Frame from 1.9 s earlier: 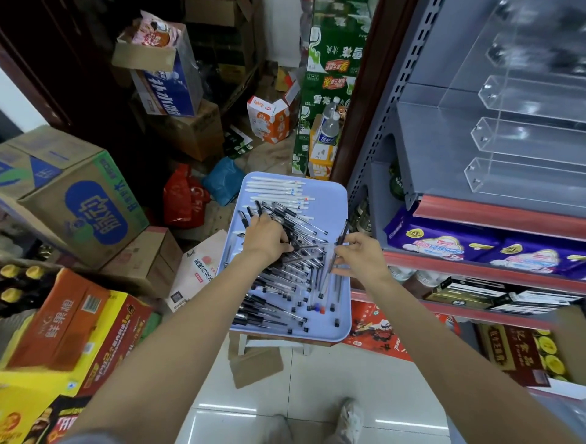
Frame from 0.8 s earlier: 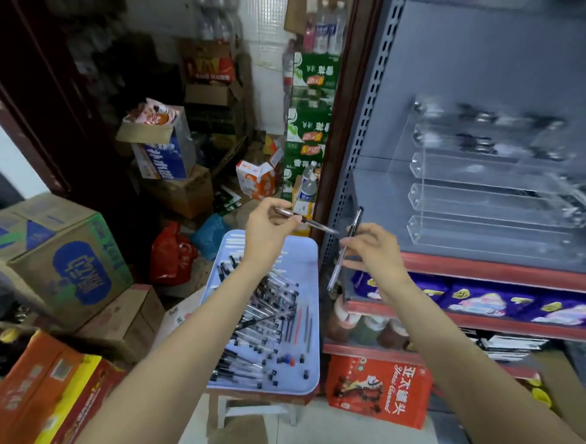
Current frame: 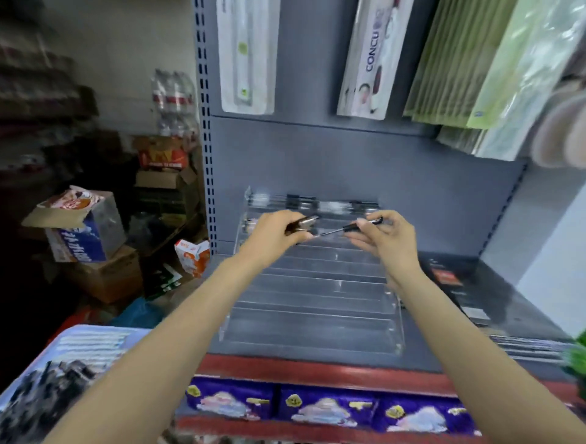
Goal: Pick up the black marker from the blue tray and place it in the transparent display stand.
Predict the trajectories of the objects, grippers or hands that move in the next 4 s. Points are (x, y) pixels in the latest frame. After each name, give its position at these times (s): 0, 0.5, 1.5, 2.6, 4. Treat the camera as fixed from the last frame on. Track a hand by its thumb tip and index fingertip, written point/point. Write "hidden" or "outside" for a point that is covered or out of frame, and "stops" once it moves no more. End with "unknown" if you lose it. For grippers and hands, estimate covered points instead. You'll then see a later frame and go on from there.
black-capped clear pen: (295, 225) (312, 212) (334, 211) (358, 229) hidden
left hand: (311, 233)/(299, 236) (319, 217)/(317, 216) (343, 215)/(337, 211) (360, 221)/(361, 215) (11, 417)/(28, 382)
right hand: (359, 220)/(368, 218) (384, 235)/(398, 215) (384, 240)/(383, 218) (384, 241)/(384, 218) (77, 398)/(99, 379)

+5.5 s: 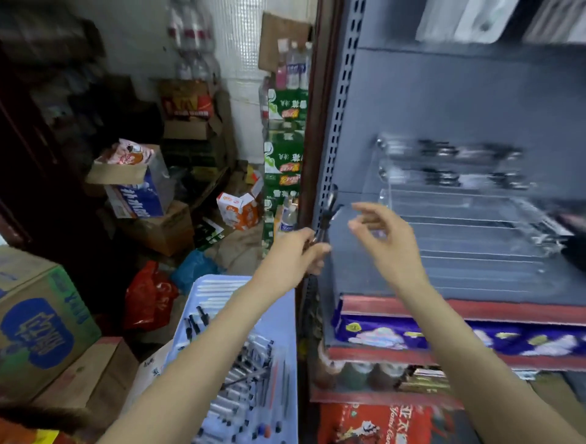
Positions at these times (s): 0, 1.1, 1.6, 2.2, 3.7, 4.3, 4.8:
black-capped clear pen: (324, 225) (489, 176) (491, 178) hidden hidden hidden hidden
black-capped clear pen: (326, 216) (448, 161) (445, 161) (483, 165) (507, 180) hidden hidden
left hand: (328, 243)/(317, 253) (444, 173)/(440, 177) (442, 175)/(442, 178) (486, 160)/(481, 158) (512, 179)/(498, 175) (470, 170)/(471, 167) (319, 275)/(320, 280)
right hand: (348, 222)/(350, 207) (522, 171)/(518, 170) (536, 173)/(514, 176) (536, 183)/(539, 158) (539, 188)/(533, 167) (523, 181)/(513, 168) (344, 291)/(332, 287)

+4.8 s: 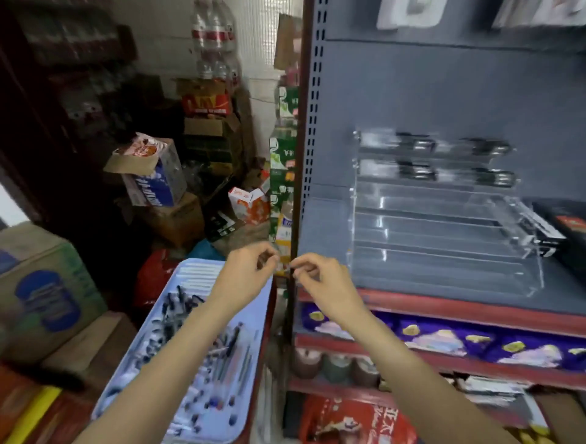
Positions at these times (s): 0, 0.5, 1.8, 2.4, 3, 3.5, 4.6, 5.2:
black-capped clear pen: hidden hidden (207, 283) (327, 191) (466, 166) (492, 167) (501, 177) (496, 193)
black-capped clear pen: hidden hidden (191, 280) (311, 184) (470, 151) (473, 164) (479, 149) (481, 176)
left hand: (276, 254)/(278, 259) (170, 338)/(174, 314) (205, 287)/(206, 302) (319, 182)/(324, 185) (464, 160)/(448, 171) (484, 170)/(464, 168) (471, 173)/(460, 171) (467, 184)/(465, 185)
right hand: (298, 270)/(288, 266) (223, 339)/(230, 320) (213, 297)/(213, 297) (342, 218)/(338, 217) (482, 165)/(484, 164) (509, 169)/(510, 166) (543, 175)/(533, 174) (528, 201)/(524, 178)

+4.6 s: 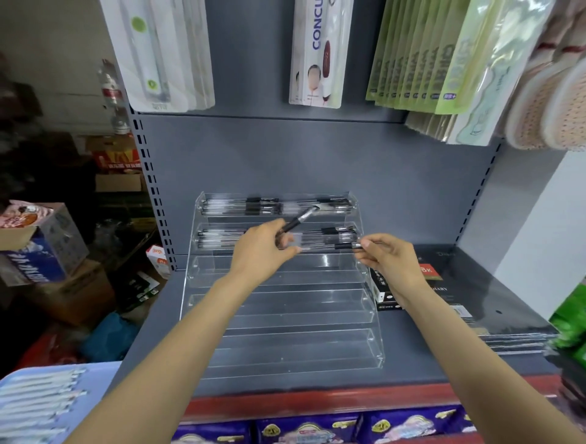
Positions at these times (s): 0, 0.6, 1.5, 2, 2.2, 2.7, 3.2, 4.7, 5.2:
black-capped clear pen: (328, 246) (325, 264) (325, 264) hidden hidden hidden hidden hidden hidden
black-capped clear pen: (291, 224) (311, 246) (315, 243) (334, 265) (333, 266) (331, 267) (333, 268) hidden hidden
left hand: (298, 246)/(284, 246) (306, 253)/(305, 254) (318, 243)/(309, 241) (321, 266)/(325, 261) (315, 264)/(323, 262) (319, 268)/(319, 262) (320, 249)/(324, 241) outside outside
right hand: (363, 242)/(358, 241) (361, 266)/(359, 242) (360, 267)/(359, 242) (362, 267)/(361, 243) (361, 267)/(360, 242) (360, 267)/(360, 241) (360, 258)/(361, 232) outside outside

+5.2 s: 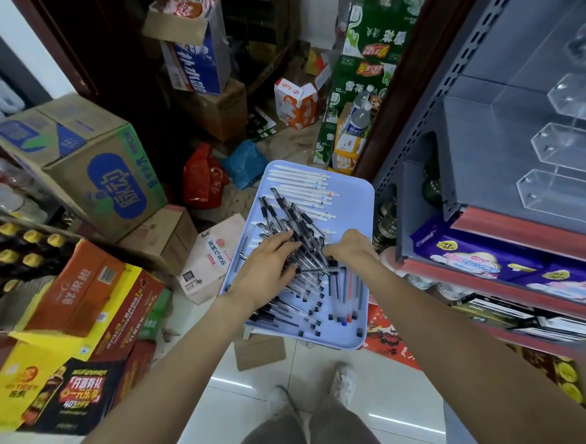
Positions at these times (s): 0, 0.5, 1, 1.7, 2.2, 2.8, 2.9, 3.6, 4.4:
black-capped clear pen: hidden (343, 279) (356, 250) outside outside outside outside outside hidden
black-capped clear pen: hidden (317, 267) (334, 237) (559, 103) outside outside outside outside outside
left hand: (295, 260)/(300, 237) (307, 267)/(306, 256) (326, 240)/(321, 232) (571, 57)/outside outside outside outside outside outside
right hand: (325, 250)/(342, 251) (341, 251)/(351, 253) (357, 217)/(362, 224) outside outside outside outside outside outside

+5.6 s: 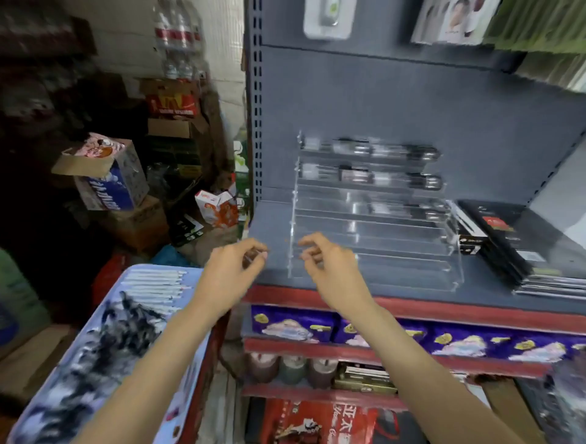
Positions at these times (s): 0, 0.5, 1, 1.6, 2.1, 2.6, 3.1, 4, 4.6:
black-capped clear pen: hidden hidden hidden (147, 329) (171, 273) (367, 224) (421, 185) (423, 204) (414, 207)
black-capped clear pen: hidden hidden hidden hidden (168, 278) (346, 225) (366, 178) (372, 194) (375, 191)
left hand: (264, 254)/(268, 253) (81, 352)/(96, 335) (89, 371)/(104, 337) (97, 347)/(112, 326) (173, 270)/(190, 275) (350, 231)/(347, 237) (370, 182)/(364, 187) (392, 207)/(374, 205) (393, 205)/(373, 205)
right hand: (306, 256)/(299, 245) (150, 355)/(155, 338) (147, 353)/(155, 354) (161, 341)/(158, 343) (195, 298)/(194, 299) (375, 220)/(369, 206) (442, 190)/(445, 183) (451, 200)/(451, 186) (443, 204)/(440, 206)

